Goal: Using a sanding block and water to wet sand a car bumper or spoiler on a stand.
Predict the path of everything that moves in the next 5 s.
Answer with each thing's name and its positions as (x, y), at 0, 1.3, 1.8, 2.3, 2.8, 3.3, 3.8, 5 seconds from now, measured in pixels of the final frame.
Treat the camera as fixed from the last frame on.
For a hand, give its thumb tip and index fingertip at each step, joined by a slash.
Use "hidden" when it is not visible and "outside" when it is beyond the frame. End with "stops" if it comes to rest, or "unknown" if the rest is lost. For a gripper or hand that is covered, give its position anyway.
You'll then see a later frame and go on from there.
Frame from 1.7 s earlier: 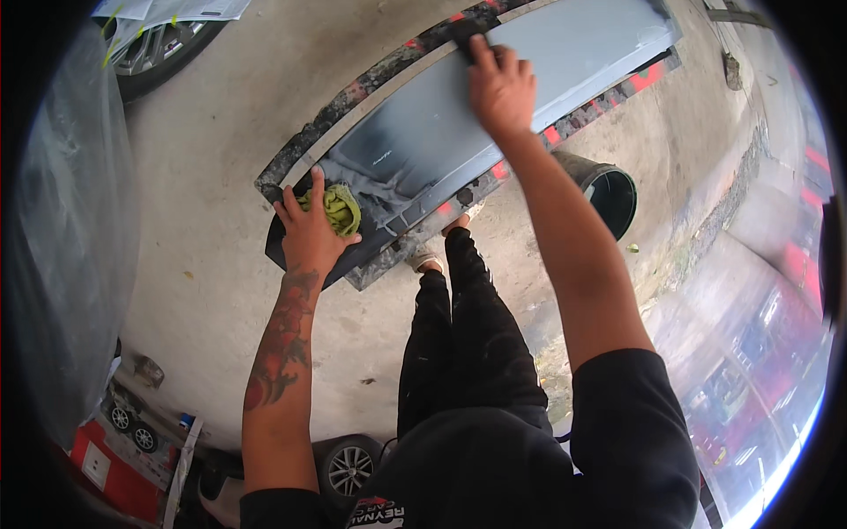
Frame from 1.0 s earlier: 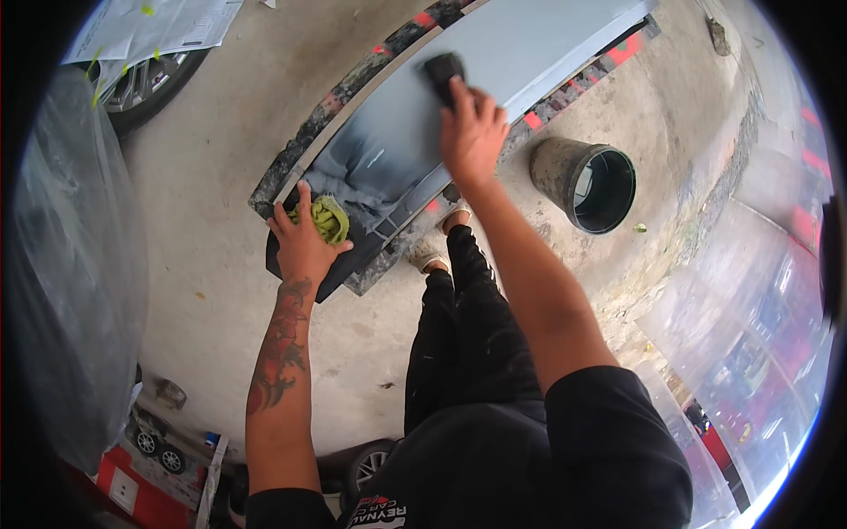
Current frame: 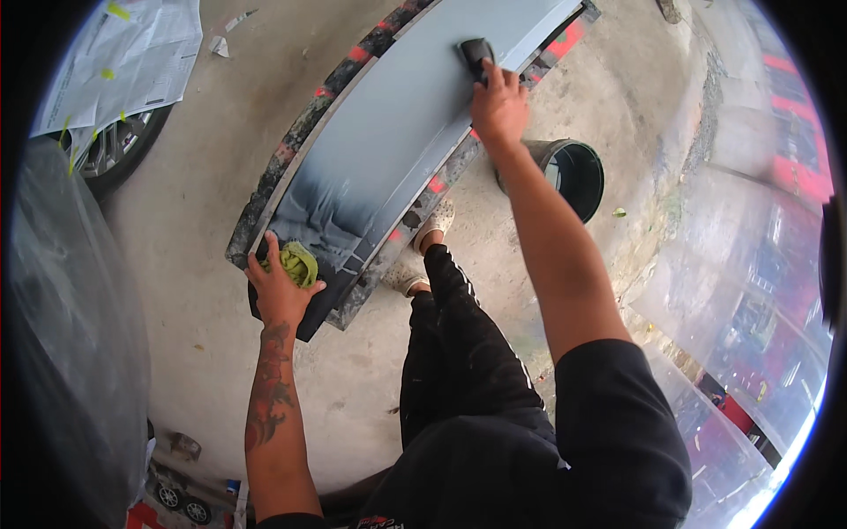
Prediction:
green cloth: (298, 263) (295, 276) (293, 276) (295, 278) (297, 274) (301, 266) (305, 262) (369, 111)
black sanding block: (478, 61) (371, 145) (346, 146) (347, 112) (327, 113) (354, 90) (388, 93) (603, 232)
left hand: (316, 284)/(265, 227) (315, 293)/(265, 238) (314, 294)/(263, 239) (313, 295)/(262, 241) (317, 292)/(265, 237) (323, 285)/(272, 229) (326, 280)/(276, 226) (390, 116)/(352, 91)
right hand: (471, 90)/(478, 63) (410, 152)/(386, 121) (380, 151)/(355, 127) (381, 109)/(362, 87) (351, 128)/(339, 100) (369, 117)/(362, 86) (394, 121)/(392, 87) (605, 244)/(605, 230)

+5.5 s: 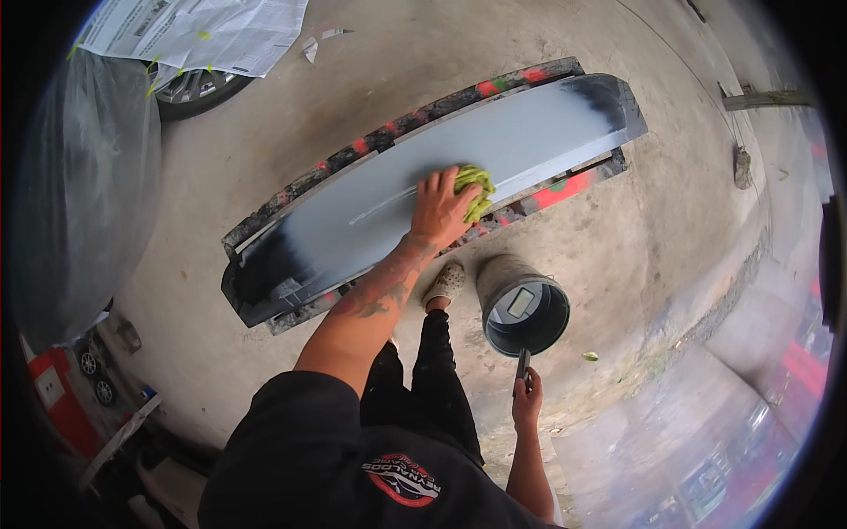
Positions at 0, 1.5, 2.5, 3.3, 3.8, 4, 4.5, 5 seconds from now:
green cloth: (475, 190) (262, 266) (262, 268) (261, 272) (254, 274) (273, 265) (270, 265) (260, 273)
black sanding block: (524, 366) (387, 211) (366, 202) (324, 226) (298, 205) (370, 172) (406, 153) (424, 137)
left hand: (463, 213)/(475, 182) (283, 296)/(248, 245) (284, 296)/(250, 245) (285, 301)/(250, 250) (282, 301)/(243, 252) (298, 295)/(262, 244) (298, 296)/(262, 243) (287, 304)/(250, 253)
right hand: (516, 377)/(523, 366) (377, 235)/(381, 211) (361, 224)/(359, 193) (328, 251)/(319, 225) (316, 226)/(303, 201) (368, 199)/(363, 170) (400, 183)/(401, 158) (418, 164)/(420, 138)

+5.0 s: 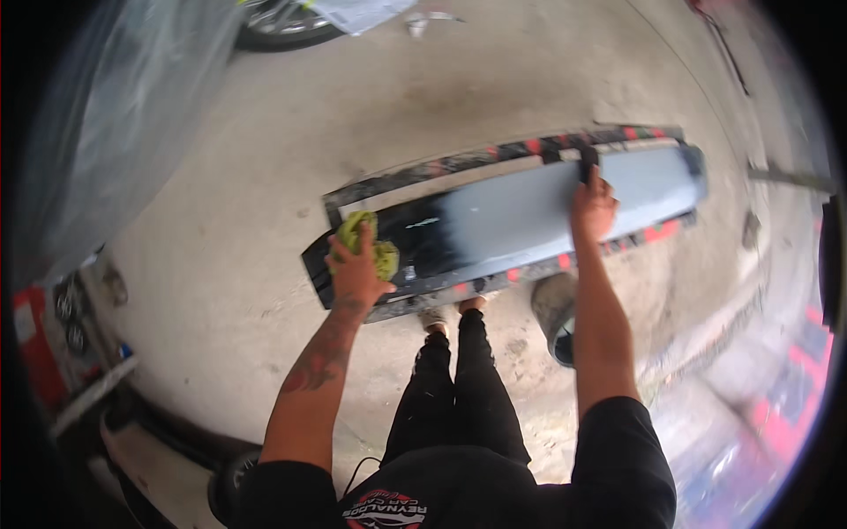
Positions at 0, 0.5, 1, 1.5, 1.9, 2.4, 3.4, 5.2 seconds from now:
green cloth: (369, 246) (368, 248) (364, 249) (364, 248) (362, 251) (369, 248) (369, 244) (411, 233)
black sanding block: (589, 165) (618, 160) (635, 161) (635, 161) (473, 197) (420, 214) (549, 202) (580, 208)
left hand: (393, 288)/(363, 220) (386, 288)/(363, 218) (379, 287)/(357, 219) (379, 288)/(358, 219) (380, 289)/(356, 221) (384, 285)/(364, 216) (384, 283)/(362, 214) (445, 255)/(402, 192)
right hand: (575, 186)/(586, 165) (605, 178)/(618, 161) (620, 179)/(631, 164) (621, 178)/(631, 161) (492, 225)/(490, 194) (444, 236)/(441, 207) (536, 228)/(550, 206) (573, 239)/(587, 216)

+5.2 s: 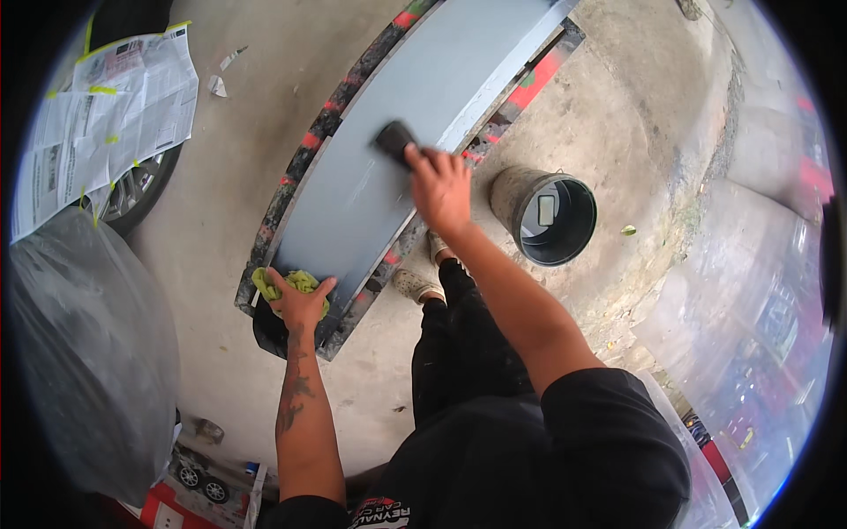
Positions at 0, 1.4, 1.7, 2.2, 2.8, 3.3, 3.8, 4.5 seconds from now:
green cloth: (294, 286) (292, 287) (294, 286) (296, 284) (298, 315) (301, 311) (297, 311) (302, 266)
black sanding block: (398, 144) (414, 56) (341, 139) (431, 26) (363, 107) (358, 148) (356, 194) (582, 355)
left hand: (332, 277)/(266, 262) (334, 287)/(266, 269) (335, 287)/(267, 268) (334, 285)/(268, 269) (317, 328)/(280, 296) (320, 328)/(282, 292) (315, 328)/(278, 291) (314, 266)/(272, 251)
right hand: (421, 175)/(409, 146) (436, 84)/(422, 59) (373, 154)/(352, 132) (433, 52)/(429, 28) (367, 138)/(359, 112) (372, 177)/(362, 150) (383, 216)/(365, 193) (579, 358)/(584, 350)

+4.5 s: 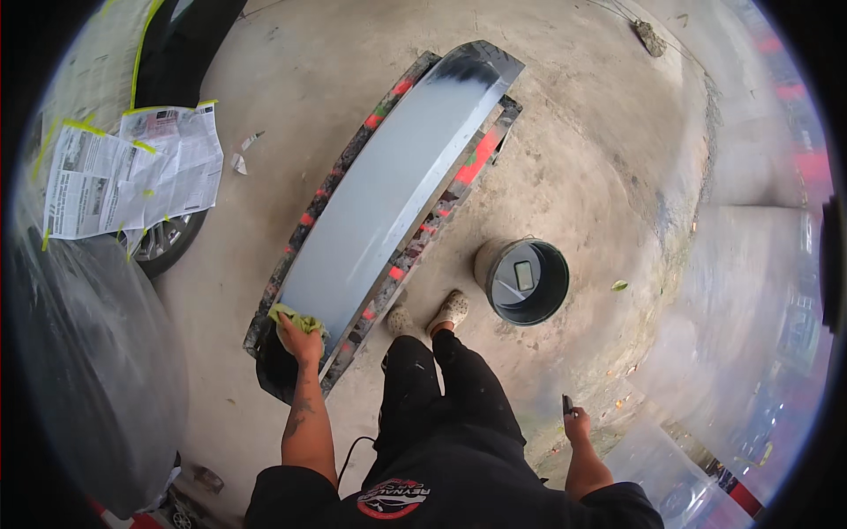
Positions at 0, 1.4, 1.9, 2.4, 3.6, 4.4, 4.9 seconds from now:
green cloth: (299, 321) (612, 238) (625, 276) (624, 341) (533, 313) (510, 270) (511, 265)
black sanding block: (568, 406) (586, 226) (613, 239) (615, 311) (553, 328) (522, 283) (529, 265)
gray sandpaper sheet: hidden (586, 217) (614, 232) (617, 305) (555, 321) (529, 264) (532, 257)
left hand: (309, 323)/(275, 307) (608, 235)/(602, 177) (429, 201)/(403, 163) (368, 296)/(334, 272) (540, 301)/(539, 301) (527, 262)/(521, 256) (522, 252)/(521, 246)
right hand: (564, 410)/(570, 402) (609, 246)/(595, 229) (629, 265)/(612, 246) (636, 335)/(617, 316) (558, 328)/(555, 318) (531, 270)/(536, 266) (515, 278)/(528, 264)

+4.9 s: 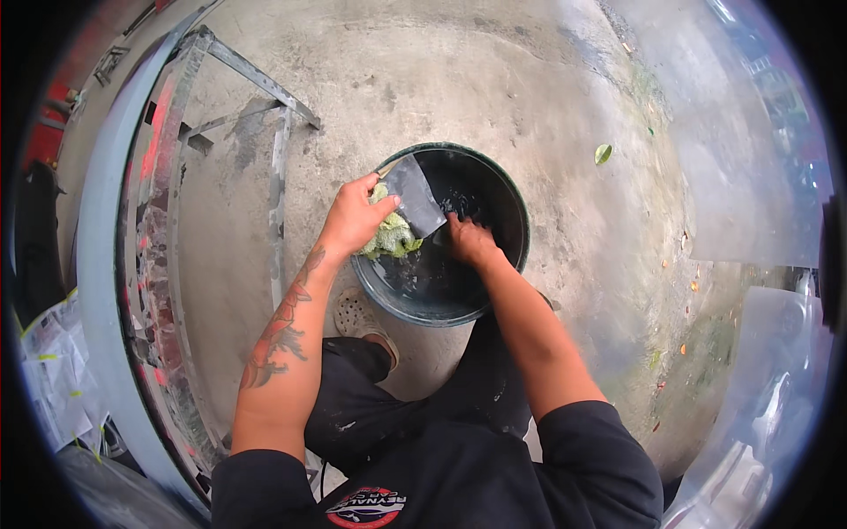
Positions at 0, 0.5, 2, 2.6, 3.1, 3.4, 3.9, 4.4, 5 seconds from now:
green cloth: (390, 231) (410, 216) (391, 249) (399, 241) (416, 228) (438, 213) (440, 186) (447, 214) (459, 295)
black sanding block: (453, 212) (437, 203) (429, 225) hidden hidden hidden (451, 226) (468, 238) (532, 287)
gray sandpaper sheet: (414, 194) (430, 184) (423, 217) hidden hidden hidden hidden hidden (531, 240)
left hand: (389, 199)/(385, 191) (410, 195)/(418, 182) (412, 217)/(393, 188) (395, 251)/(392, 227) (425, 214)/(426, 212) (451, 205)/(443, 185) (454, 172)/(450, 161) (460, 198)/(459, 192) (510, 275)/(477, 187)
right hand: (447, 243)/(450, 211) (435, 184)/(444, 166) (417, 215)/(430, 198) (431, 233)/(434, 222) (429, 209)/(442, 204) (427, 194)/(419, 188) (462, 190)/(456, 191) (449, 201)/(446, 186) (532, 231)/(505, 193)

